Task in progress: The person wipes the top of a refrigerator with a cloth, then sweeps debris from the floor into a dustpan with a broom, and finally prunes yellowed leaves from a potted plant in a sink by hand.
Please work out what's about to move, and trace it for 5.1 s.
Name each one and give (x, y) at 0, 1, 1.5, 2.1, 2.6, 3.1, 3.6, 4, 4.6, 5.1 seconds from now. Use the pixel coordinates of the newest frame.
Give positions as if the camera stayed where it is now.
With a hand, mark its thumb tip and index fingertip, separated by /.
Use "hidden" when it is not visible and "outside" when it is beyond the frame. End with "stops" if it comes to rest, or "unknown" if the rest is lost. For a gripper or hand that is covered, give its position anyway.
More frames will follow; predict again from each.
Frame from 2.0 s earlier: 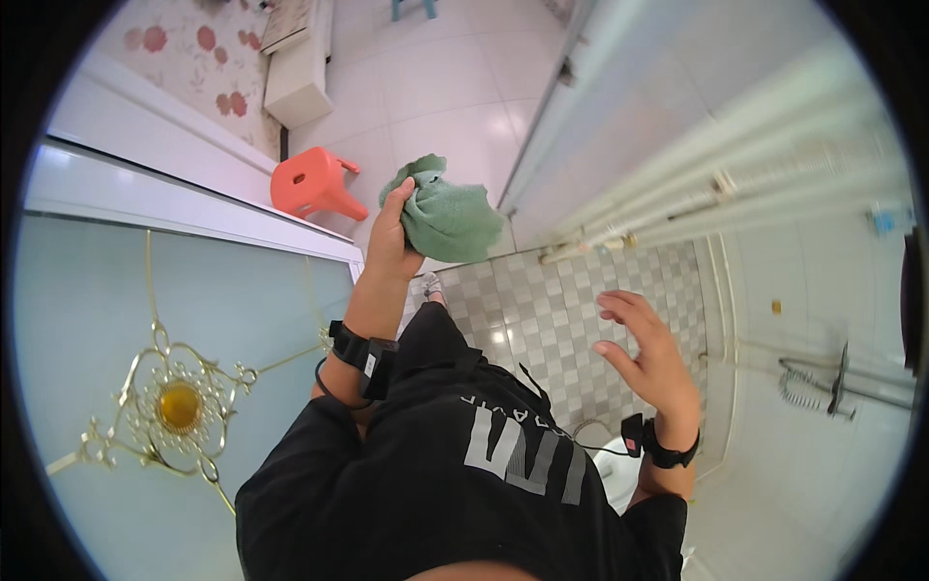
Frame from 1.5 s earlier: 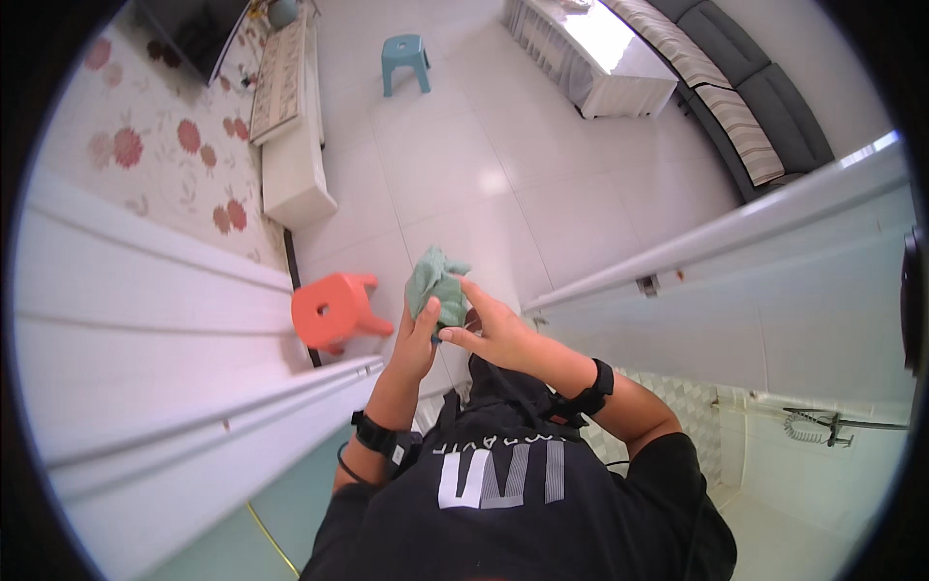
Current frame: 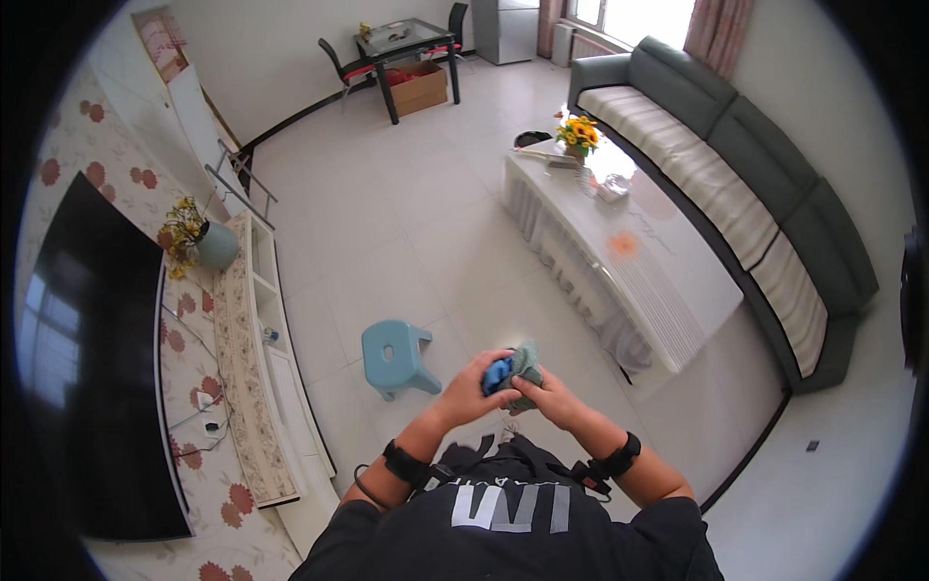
green cloth: (524, 370) (507, 65) (492, 28) outside outside outside outside outside outside outside
blue cloth: (498, 376) (402, 81) (408, 40) (459, 2) outside outside outside outside stops
left hand: (516, 394)/(510, 353) (399, 76)/(397, 77) (406, 36)/(405, 38) (457, 1)/(458, 1) outside outside outside outside stops
right hand: (517, 381)/(507, 369) (506, 65)/(512, 66) (499, 25)/(497, 29) outside outside outside outside outside outside outside

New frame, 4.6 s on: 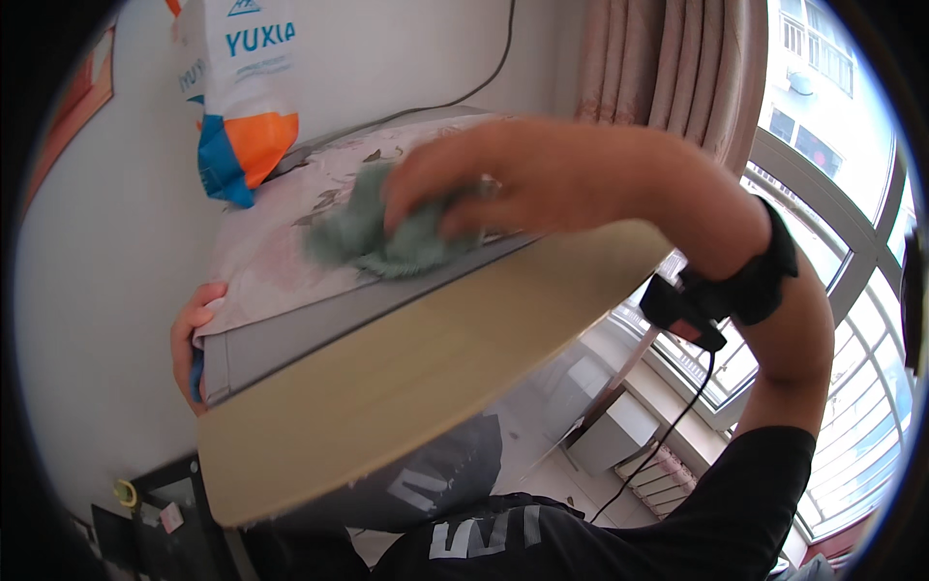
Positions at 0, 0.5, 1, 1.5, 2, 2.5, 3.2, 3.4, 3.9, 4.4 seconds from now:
green cloth: (389, 229) (670, 139) (634, 156) (653, 87) (380, 47) (369, 161) (608, 136) (626, 107) (665, 141) (705, 160)
blue cloth: (196, 375) (192, 392) (176, 410) (201, 398) (218, 392) (222, 385) (196, 403) (190, 402) (179, 400) (180, 405)
left hand: (224, 350)/(211, 309) (215, 367)/(201, 347) (191, 379)/(187, 375) (218, 378)/(218, 358) (230, 364)/(230, 347) (232, 357)/(237, 345) (212, 361)/(206, 364) (211, 362)/(202, 363) (203, 366)/(197, 362) (200, 367)/(194, 366)
right hand: (450, 230)/(406, 219) (694, 126)/(680, 114) (668, 161)/(650, 162) (688, 57)/(662, 40) (388, 9)/(379, 1) (373, 179)/(363, 181) (634, 132)/(625, 127) (641, 100)/(632, 90) (665, 126)/(653, 118) (709, 131)/(700, 119)

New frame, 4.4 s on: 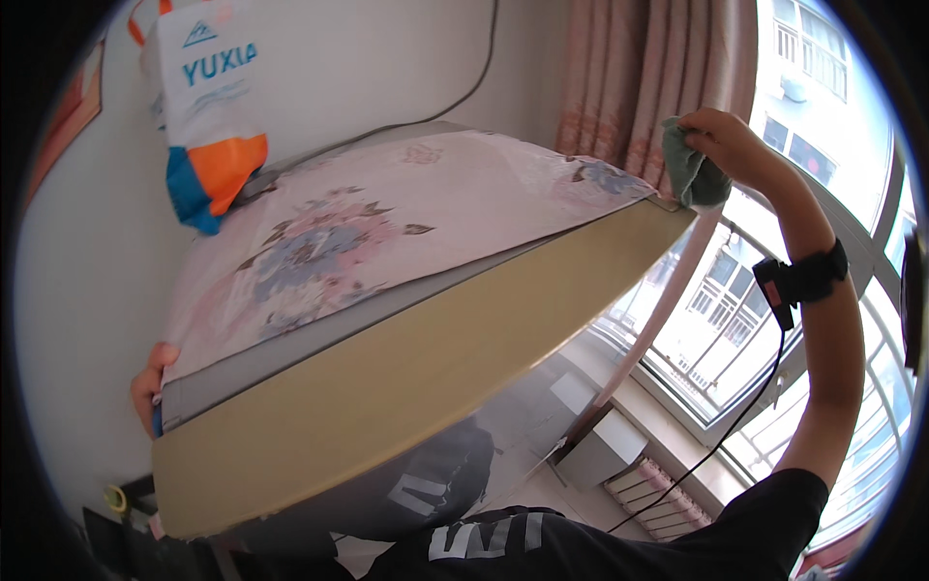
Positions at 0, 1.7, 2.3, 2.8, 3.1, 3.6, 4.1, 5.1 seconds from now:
green cloth: (691, 170) (493, 74) (189, 224) (434, 122) (230, 208) (242, 202) (456, 166) (208, 263)
blue cloth: (157, 420) (189, 414) (189, 420) (195, 430) (206, 421) (202, 427) (173, 398) (194, 228)
white, orange and blue shopping bag: (212, 109) (212, 109) (212, 109) (212, 109) (212, 109) (212, 109) (212, 109) (210, 135)
left hand: (174, 385)/(170, 382) (187, 390)/(182, 378) (193, 395)/(181, 385) (203, 401)/(180, 389) (214, 390)/(190, 380) (207, 401)/(188, 390) (179, 390)/(169, 364) (198, 213)/(207, 197)
right hand: (695, 138)/(686, 125) (465, 46)/(484, 46) (187, 174)/(211, 182) (368, 106)/(401, 107) (234, 216)/(253, 206) (224, 98)/(252, 129) (473, 31)/(506, 83) (189, 259)/(223, 213)

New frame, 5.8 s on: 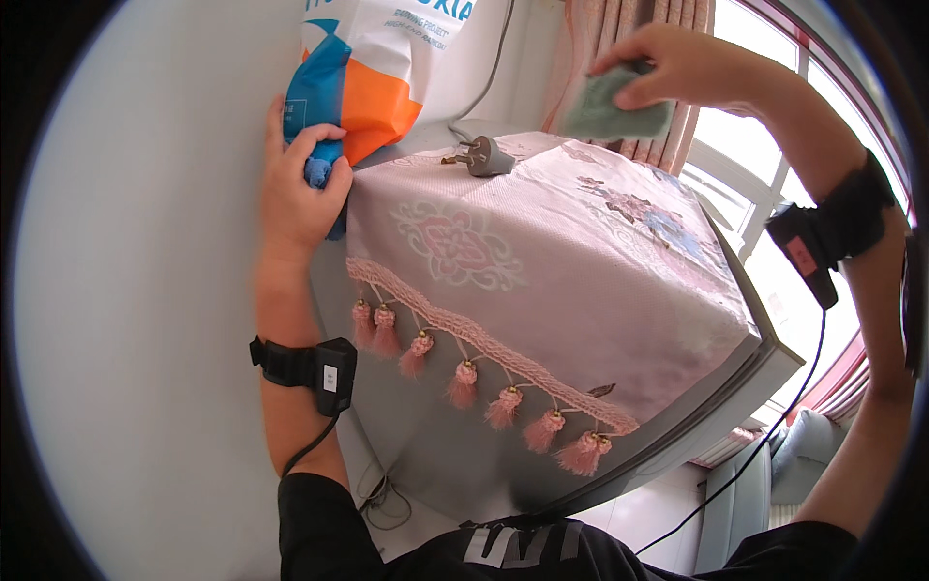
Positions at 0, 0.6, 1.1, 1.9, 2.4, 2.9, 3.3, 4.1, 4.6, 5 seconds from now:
green cloth: (615, 107) (623, 100) (557, 104) (453, 152) (507, 168) (688, 239) (673, 320) (682, 436) (681, 455) (697, 443)
blue cloth: (322, 174) (317, 198) (310, 196) (332, 233) (295, 417) (426, 509) outside outside outside outside
white, orange and blue shopping bag: (370, 70) (368, 82) (356, 84) (365, 110) (393, 74) (393, 74) (393, 74) hidden hidden hidden
gray power plug with cord: (485, 157) (610, 103) (673, 197) (673, 197) hidden hidden hidden hidden hidden hidden
pink floral cover with tassels: (566, 247) (566, 247) (566, 247) (562, 271) (569, 253) (477, 330) stops
left hand: (340, 152)/(339, 128) (335, 162)/(287, 119) (337, 165)/(290, 120) (339, 172)/(300, 132) (259, 385)/(254, 363) (389, 512)/(373, 484) outside/(522, 573) outside outside outside
right hand: (628, 104)/(601, 76) (643, 112)/(629, 111) (573, 117)/(561, 98) (486, 148)/(445, 147) (535, 180)/(504, 179) (687, 218)/(672, 213) (704, 286)/(672, 274) unknown

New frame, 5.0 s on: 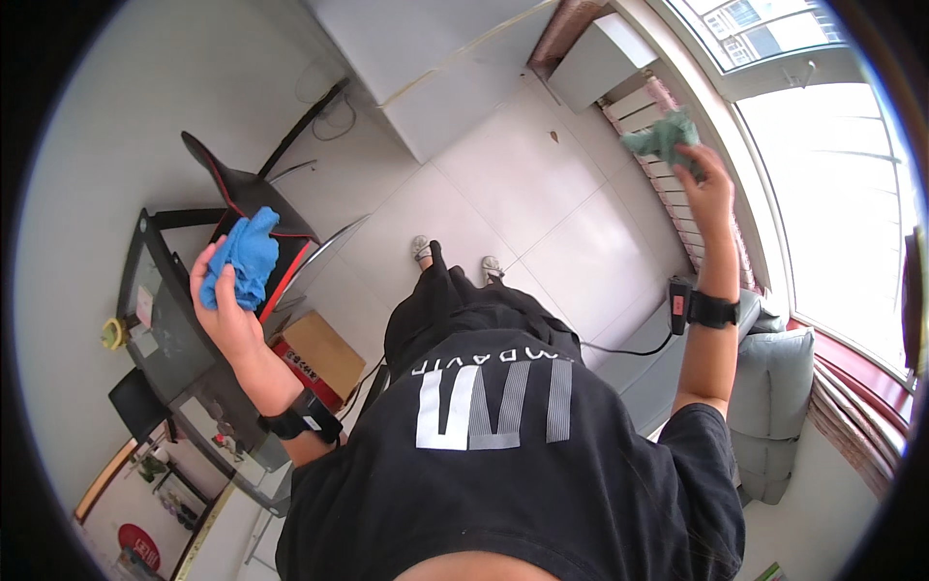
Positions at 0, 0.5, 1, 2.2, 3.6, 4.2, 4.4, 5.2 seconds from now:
green cloth: (666, 141) (582, 218) (453, 436) (284, 491) hidden hidden hidden hidden
blue cloth: (244, 260) (480, 367) (464, 521) (307, 563) hidden hidden hidden hidden
left hand: (227, 270)/(215, 247) (423, 318)/(413, 299) (466, 472)/(439, 454) outside (239, 563)/(239, 559) (185, 538)/(186, 536) (165, 522)/(165, 520) (141, 486)/(135, 482)
right hand: (679, 169)/(681, 150) (594, 246)/(588, 214) (479, 472)/(447, 474) (297, 513)/(287, 503) (213, 518)/(215, 512) (173, 484)/(176, 479) (182, 471)/(185, 468) (154, 480)/(157, 476)

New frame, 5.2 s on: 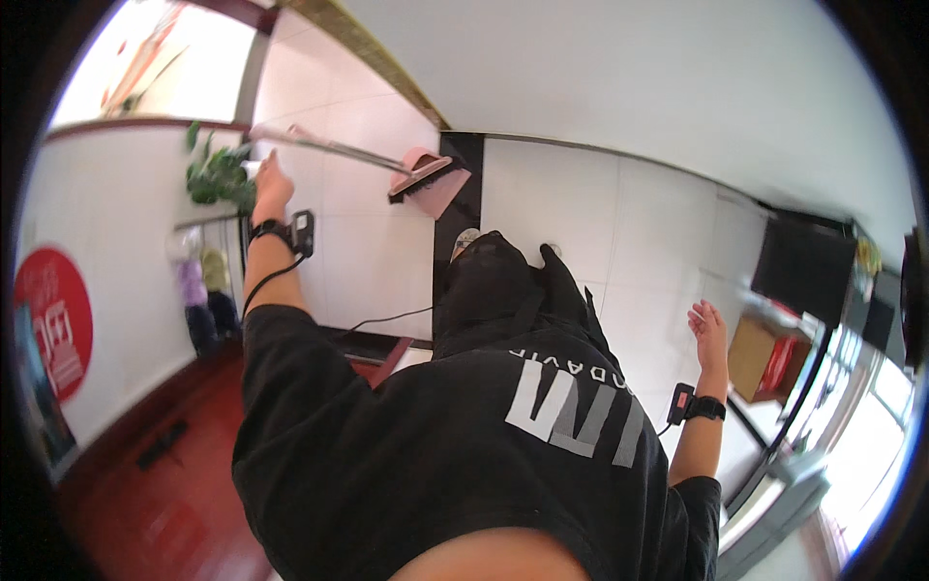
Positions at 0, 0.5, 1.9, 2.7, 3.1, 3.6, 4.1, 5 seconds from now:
pink broom with metal handle: (409, 173) (414, 171) (679, 351) (660, 485) (705, 468) (760, 465) (796, 439) (833, 384)
pink long-handled dustpan: (434, 186) (438, 184) (672, 348) (653, 471) (699, 451) (763, 435) (792, 397) (820, 352)
left hand: (289, 175)/(278, 149) (315, 146)/(323, 126) (702, 463)/(708, 457) (697, 530)/(698, 528) (721, 527)/(720, 525) (792, 489)/(792, 485) (821, 453)/(821, 448) (854, 406)/(854, 401)
right hand: (709, 309)/(702, 304) (627, 381)/(626, 378) (671, 532)/(669, 515) (706, 548)/(704, 547) (728, 549)/(727, 549) (760, 542)/(762, 539) (789, 516)/(788, 514) (846, 448)/(845, 449)

